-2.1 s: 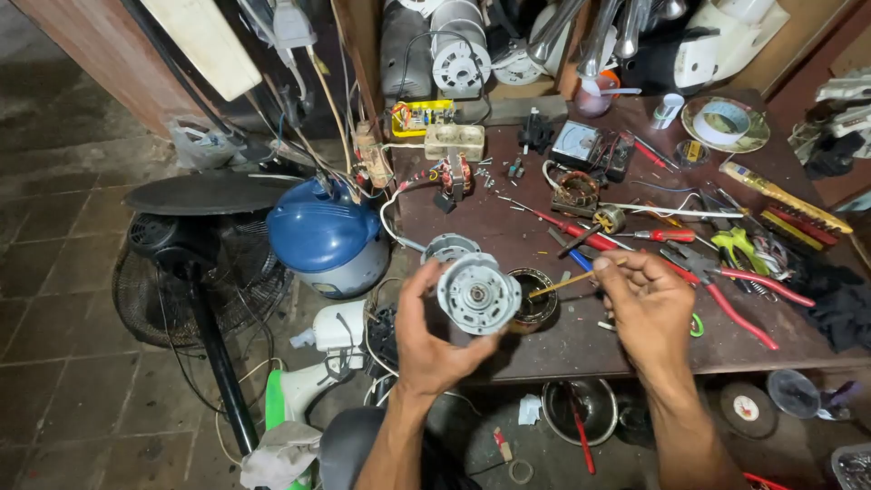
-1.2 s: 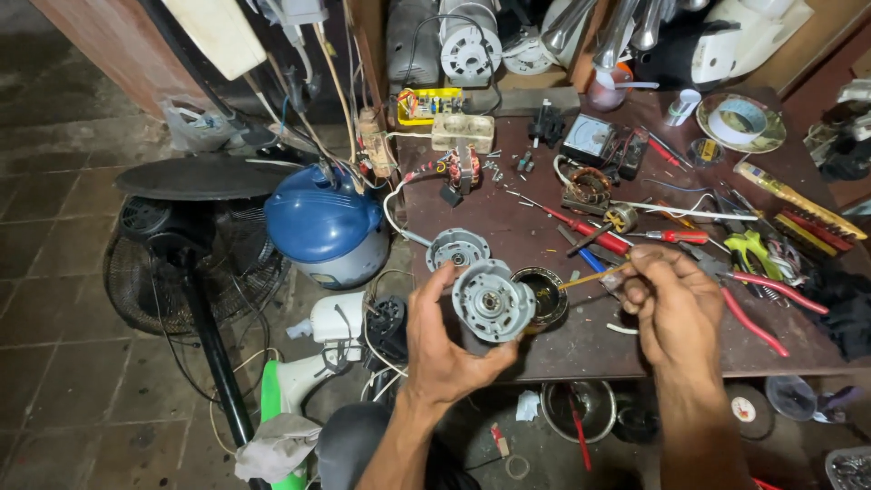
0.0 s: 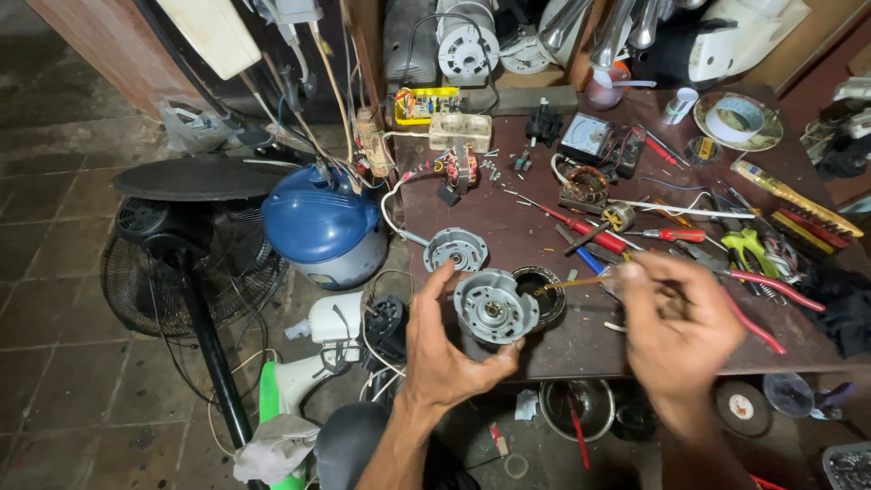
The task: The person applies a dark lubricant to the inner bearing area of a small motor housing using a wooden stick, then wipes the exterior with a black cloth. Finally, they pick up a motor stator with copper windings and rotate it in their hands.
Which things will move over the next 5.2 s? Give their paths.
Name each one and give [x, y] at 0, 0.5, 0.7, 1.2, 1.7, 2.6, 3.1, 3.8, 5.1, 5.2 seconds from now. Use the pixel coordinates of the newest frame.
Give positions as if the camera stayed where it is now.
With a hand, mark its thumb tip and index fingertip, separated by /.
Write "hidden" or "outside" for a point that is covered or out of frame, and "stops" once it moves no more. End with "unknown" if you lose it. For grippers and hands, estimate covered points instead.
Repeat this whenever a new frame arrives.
thin wooden stick: [588, 280] [574, 276] [581, 280] [573, 286] [549, 308] [573, 275] [600, 273] [553, 292] [589, 278] [575, 281]
left hand: [513, 342]/[445, 265] [510, 343]/[440, 263] [515, 343]/[445, 265] [525, 350]/[457, 265] [528, 349]/[460, 267] [510, 335]/[432, 264] [525, 334]/[460, 273] [531, 338]/[472, 277] [539, 330]/[461, 272] [541, 328]/[466, 273]
right hand: [632, 268]/[645, 259] [600, 260]/[603, 255] [612, 265]/[616, 261] [601, 265]/[604, 259] [571, 298]/[576, 290] [595, 261]/[599, 250] [636, 252]/[640, 250] [574, 278]/[580, 267] [622, 259]/[623, 254] [604, 262]/[607, 252]

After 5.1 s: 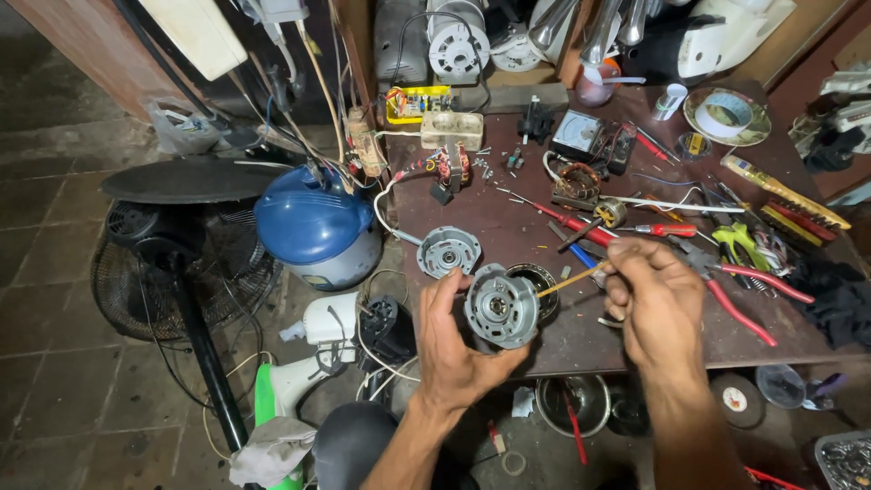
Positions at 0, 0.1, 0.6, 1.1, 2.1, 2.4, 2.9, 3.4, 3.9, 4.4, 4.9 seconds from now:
gray metal motor end housing: [501, 306] [502, 307] [502, 309] [492, 299] [487, 288] [500, 293] [506, 298] [495, 299] [487, 294] stops
thin wooden stick: [581, 275] [567, 279] [537, 296] [567, 276] [580, 268] [553, 266] [544, 270] [608, 244] [558, 270] [574, 269] [566, 270]
left hand: [531, 327]/[452, 272] [533, 326]/[458, 273] [528, 329]/[459, 273] [519, 320]/[449, 274] [509, 308]/[439, 270] [519, 322]/[451, 267] [522, 330]/[458, 274] [520, 329]/[448, 271] [511, 317]/[445, 271] stops
right hand: [613, 255]/[614, 250] [596, 259]/[598, 249] [554, 290]/[560, 278] [583, 263]/[587, 246] [609, 244]/[605, 238] [583, 237]/[577, 224] [568, 246]/[563, 227] [651, 223]/[652, 211] [566, 261]/[564, 246] [599, 249]/[597, 245] [590, 250]/[586, 236]

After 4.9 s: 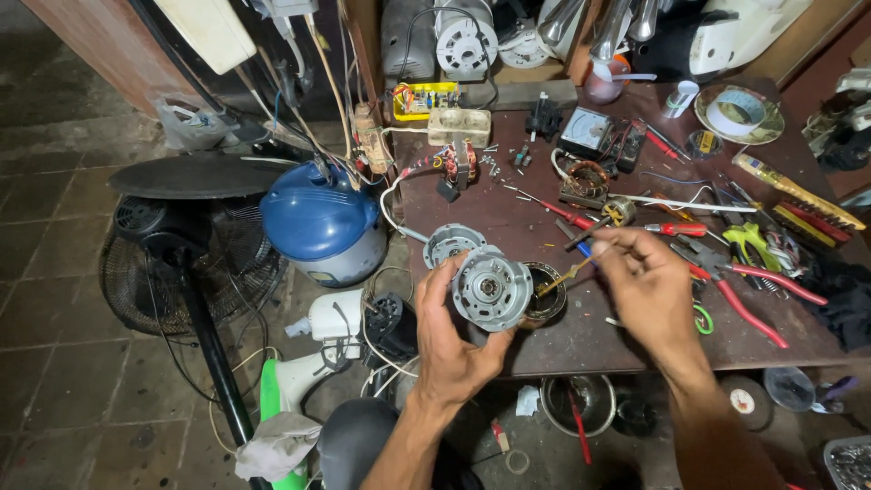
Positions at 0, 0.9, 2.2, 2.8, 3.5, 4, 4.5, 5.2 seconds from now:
gray metal motor end housing: [491, 289] [487, 288] [507, 296] [497, 300] [490, 295] [505, 298] [503, 301] [493, 300]
thin wooden stick: [574, 269] [581, 266] [551, 274] [556, 278] [581, 268] [566, 271] [547, 280] [565, 273]
left hand: [513, 312]/[448, 263] [515, 312]/[445, 260] [530, 325]/[470, 263] [531, 326]/[457, 267] [530, 320]/[441, 263] [539, 332]/[456, 264] [538, 334]/[456, 267] [532, 330]/[440, 267]
right hand: [598, 249]/[594, 235] [615, 245]/[610, 231] [575, 259]/[571, 243] [566, 269]/[561, 254] [614, 251]/[615, 243] [598, 248]/[595, 237] [572, 266]/[571, 248] [585, 257]/[585, 242]

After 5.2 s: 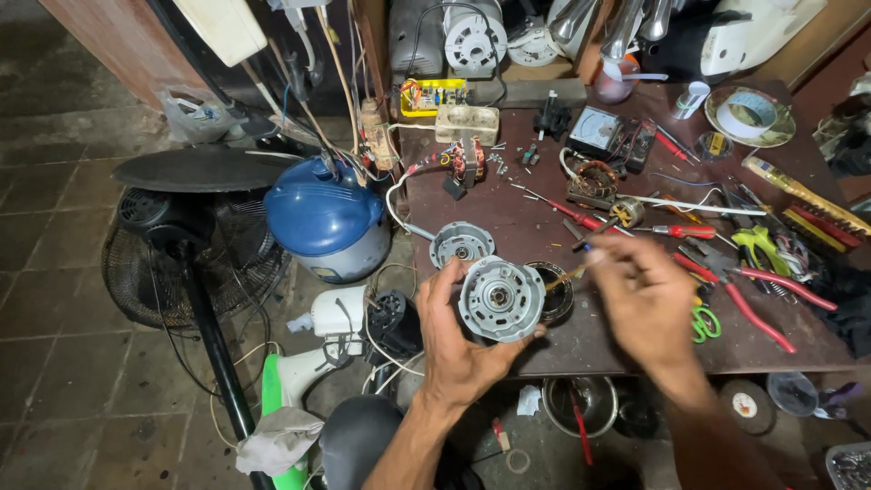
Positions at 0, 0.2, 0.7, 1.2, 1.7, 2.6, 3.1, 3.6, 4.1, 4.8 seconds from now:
gray metal motor end housing: [501, 299] [499, 299] [503, 299] [518, 303] [517, 304] [500, 286] [513, 277] [525, 282] [529, 288] [511, 290]
thin wooden stick: [573, 274] [549, 274] [594, 268] [568, 280] [560, 282] [585, 269] [615, 259] [573, 261] [570, 266] [589, 267]
left hand: [540, 331]/[448, 264] [539, 330]/[447, 263] [546, 334]/[448, 259] [561, 345]/[462, 263] [558, 345]/[460, 264] [538, 319]/[446, 254] [550, 316]/[458, 244] [560, 323]/[474, 249] [560, 325]/[473, 250] [544, 323]/[449, 246]
right hand: [594, 258]/[594, 242] [553, 279]/[547, 263] [630, 250]/[627, 243] [600, 258]/[600, 243] [582, 266]/[581, 252] [606, 255]/[607, 246] [656, 246]/[655, 234] [600, 245]/[602, 231] [590, 249]/[592, 233] [611, 251]/[614, 239]

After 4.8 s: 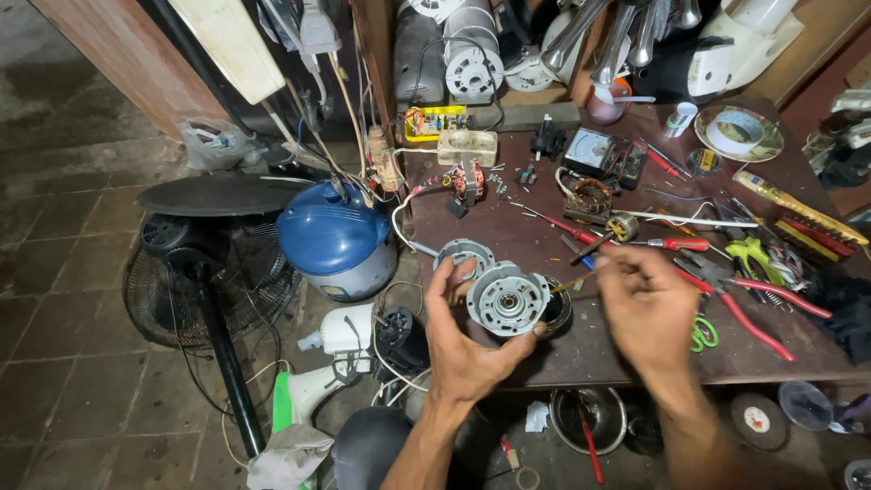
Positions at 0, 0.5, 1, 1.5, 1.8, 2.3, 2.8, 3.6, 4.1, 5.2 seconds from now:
thin wooden stick: [582, 278] [580, 280] [596, 272] [558, 279] [551, 285] [553, 296] [560, 290] [605, 277] [562, 283] [551, 311]
left hand: [539, 330]/[449, 260] [520, 324]/[438, 260] [517, 326]/[440, 260] [526, 339]/[459, 263] [524, 338]/[457, 262] [522, 336]/[457, 262] [513, 335]/[449, 260] [516, 339]/[454, 262] [527, 341]/[463, 262] [516, 345]/[464, 263]
right hand: [601, 262]/[604, 251] [599, 265]/[599, 258] [624, 255]/[625, 253] [584, 258]/[584, 250] [577, 276]/[575, 262] [579, 293]/[581, 286] [569, 282]/[564, 273] [628, 265]/[625, 259] [590, 266]/[588, 254] [570, 309]/[558, 305]

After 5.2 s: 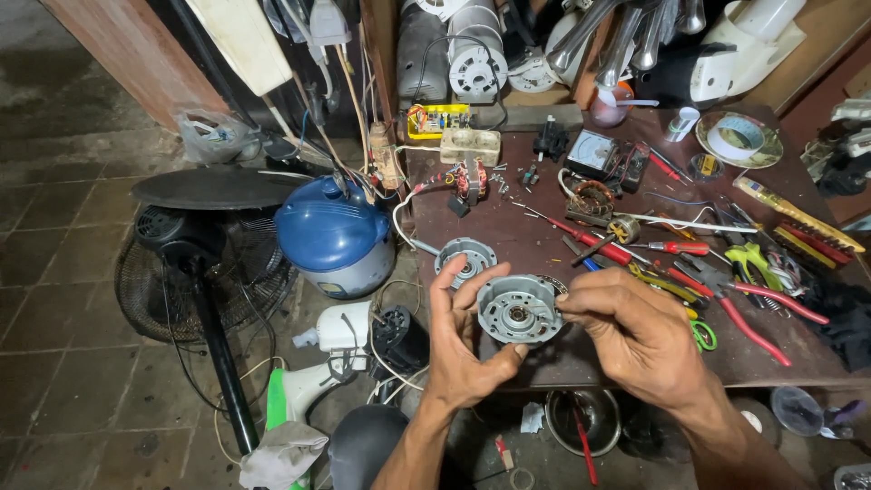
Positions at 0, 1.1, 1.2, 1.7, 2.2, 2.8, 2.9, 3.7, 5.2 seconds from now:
gray metal motor end housing: [519, 310] [521, 306] [519, 305] [504, 293] [504, 294] [507, 294] [512, 295] stops
thin wooden stick: [557, 310] [561, 309] [569, 302] [589, 286] [569, 289] [603, 273] [592, 272] [547, 283] [527, 303]
left hand: [519, 344]/[469, 261] [537, 346]/[464, 262] [534, 344]/[461, 264] [516, 323]/[455, 277] [519, 325]/[455, 272] [524, 323]/[458, 270] [533, 322]/[463, 269] [531, 325]/[467, 270] [533, 331]/[462, 268]
right hand: [575, 309]/[564, 305] [576, 320]/[569, 307] [597, 309]/[590, 302] [614, 275]/[612, 266] [582, 279]/[578, 270] [629, 257]/[628, 255] [626, 253]/[624, 249] [568, 270]/[567, 260] [546, 324]/[542, 312]

